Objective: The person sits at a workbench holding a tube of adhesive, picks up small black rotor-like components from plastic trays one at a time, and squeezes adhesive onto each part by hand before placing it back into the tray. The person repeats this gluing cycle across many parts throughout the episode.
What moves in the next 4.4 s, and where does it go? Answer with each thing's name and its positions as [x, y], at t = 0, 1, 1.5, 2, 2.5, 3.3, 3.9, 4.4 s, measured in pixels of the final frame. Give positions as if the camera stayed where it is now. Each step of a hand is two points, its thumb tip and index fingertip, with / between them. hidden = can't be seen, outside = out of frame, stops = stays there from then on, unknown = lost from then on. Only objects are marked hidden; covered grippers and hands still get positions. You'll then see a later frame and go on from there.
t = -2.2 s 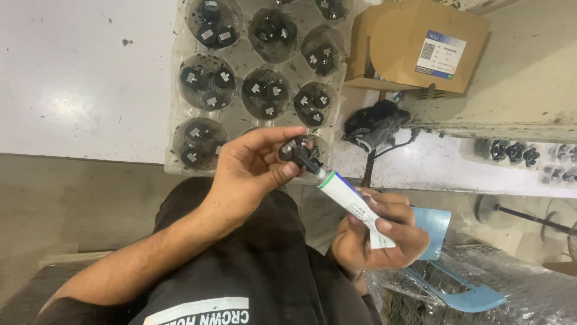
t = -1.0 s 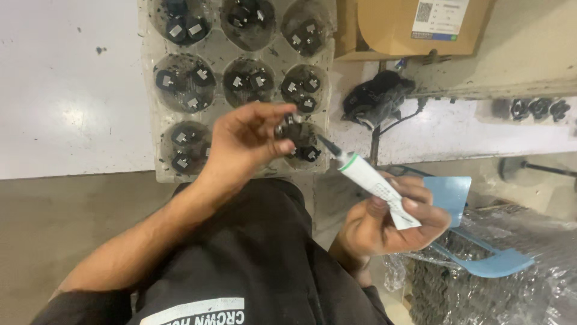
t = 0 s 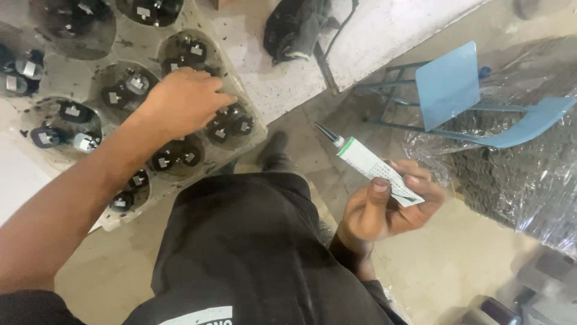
white adhesive tube: [372, 168] [565, 131] outside outside outside outside outside outside
left hand: [211, 113]/[227, 102] [493, 77]/[502, 60] outside outside outside outside outside outside
right hand: [384, 177]/[412, 178] [572, 139]/outside outside outside outside outside outside outside

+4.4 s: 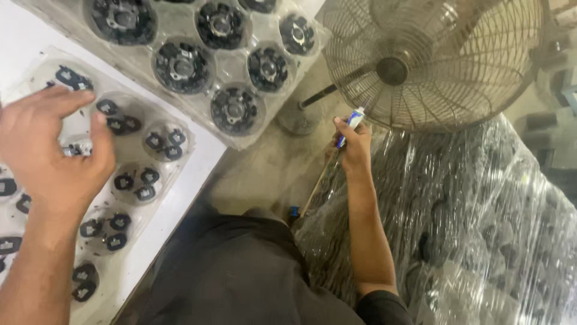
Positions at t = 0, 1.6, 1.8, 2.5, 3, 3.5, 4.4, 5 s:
white adhesive tube: [350, 126] [306, 3] [306, 1] outside outside [365, 10] [319, 81] [239, 67]
left hand: [95, 127]/[92, 116] outside outside outside outside outside outside outside
right hand: [339, 119]/[343, 118] outside/[297, 10] outside/[299, 7] outside outside [342, 14]/[347, 23] [301, 76]/[304, 84] [251, 83]/[220, 62]

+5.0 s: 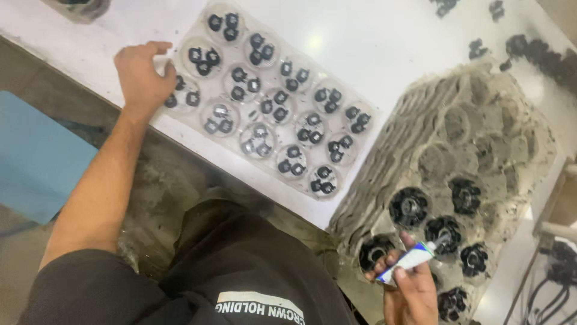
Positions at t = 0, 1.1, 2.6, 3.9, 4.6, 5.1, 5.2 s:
white adhesive tube: [410, 261] [356, 179] outside outside outside outside outside
black ring stator: hidden [222, 63] [447, 275] [416, 258] [401, 249] [407, 185] [418, 161]
left hand: [168, 67]/[169, 50] [203, 69]/[208, 48] [453, 285]/[457, 269] [415, 232]/[436, 228] [397, 219]/[424, 227] [401, 162]/[420, 171] [422, 139]/[431, 145]
right hand: [402, 273]/[407, 242] [356, 191]/[374, 185] outside outside outside outside outside

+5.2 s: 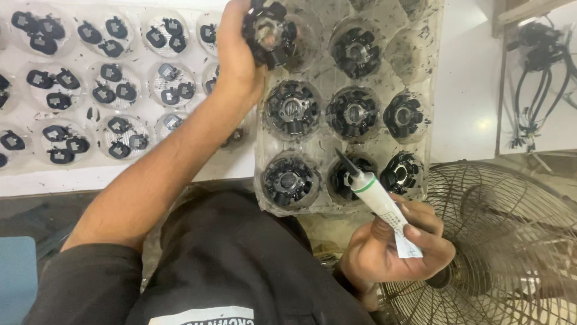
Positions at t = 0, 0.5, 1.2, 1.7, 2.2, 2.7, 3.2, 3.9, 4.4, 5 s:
white adhesive tube: [383, 206] [333, 188] [183, 168] [161, 159] [168, 143] [255, 199] [317, 219] [323, 213] [332, 210] [333, 205]
black ring stator: [269, 33] [287, 34] stops
black ring stator: hidden hidden outside outside outside [42, 118] [217, 141] [246, 128] [248, 125] [258, 134]
left hand: [244, 0]/[266, 1] [220, 5]/outside outside outside outside outside/[23, 66] [189, 162]/[240, 105] [214, 121]/[261, 102] [190, 94]/[244, 74] [213, 103]/[262, 92]
right hand: [383, 218]/[411, 229] [340, 198]/[365, 206] [186, 175]/[203, 173] [168, 164]/[179, 154] [174, 154]/[185, 133] [260, 208]/[288, 214] [317, 219]/[347, 236] [324, 222]/[346, 231] [335, 210]/[363, 229] [335, 205]/[361, 223]

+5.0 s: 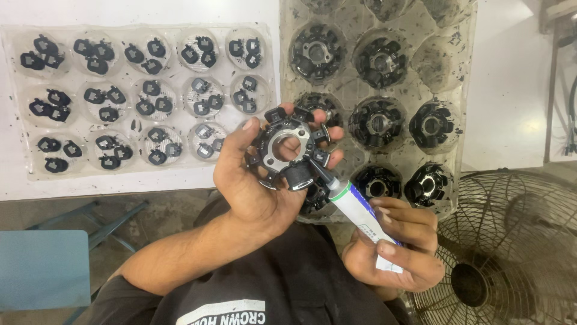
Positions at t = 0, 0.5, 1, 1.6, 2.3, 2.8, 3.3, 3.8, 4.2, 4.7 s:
white adhesive tube: [361, 217] [379, 221] [445, 251] [362, 190] [268, 156] [257, 156] [240, 155] [210, 154] [277, 214] [312, 215]
black ring stator: [288, 148] [301, 141] [441, 56] [432, 57] stops
black ring stator: outside outside outside outside outside outside outside outside [61, 141] [180, 166]
left hand: [249, 121]/[293, 110] [262, 105]/[308, 100] [450, 28]/[444, 31] [120, 27]/[120, 13] outside outside outside outside [59, 128]/[124, 101] [188, 177]/[223, 138]
right hand: [362, 217]/[389, 236] [384, 227]/[415, 242] [448, 258]/[472, 276] [368, 194]/[386, 209] [279, 141]/[292, 133] unknown

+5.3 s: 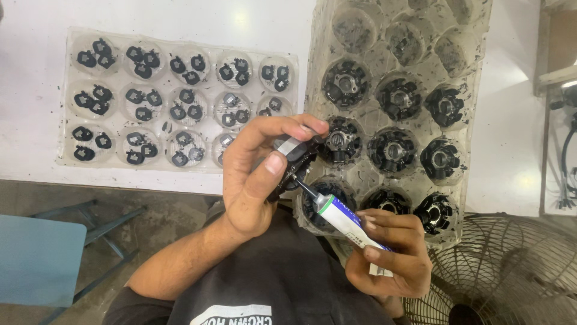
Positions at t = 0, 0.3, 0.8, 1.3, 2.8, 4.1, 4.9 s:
white adhesive tube: [349, 226] [350, 229] [363, 224] [353, 225] [396, 229] [233, 182] [211, 180]
left hand: [279, 160]/[300, 142] [277, 161]/[299, 142] [240, 138]/[279, 119] [252, 139]/[290, 131] unknown
right hand: [354, 242]/[373, 243] [354, 243]/[372, 244] [360, 231]/[387, 240] [351, 242]/[376, 244] [394, 232]/[420, 244] [244, 180]/[250, 170] [229, 176]/[232, 169]

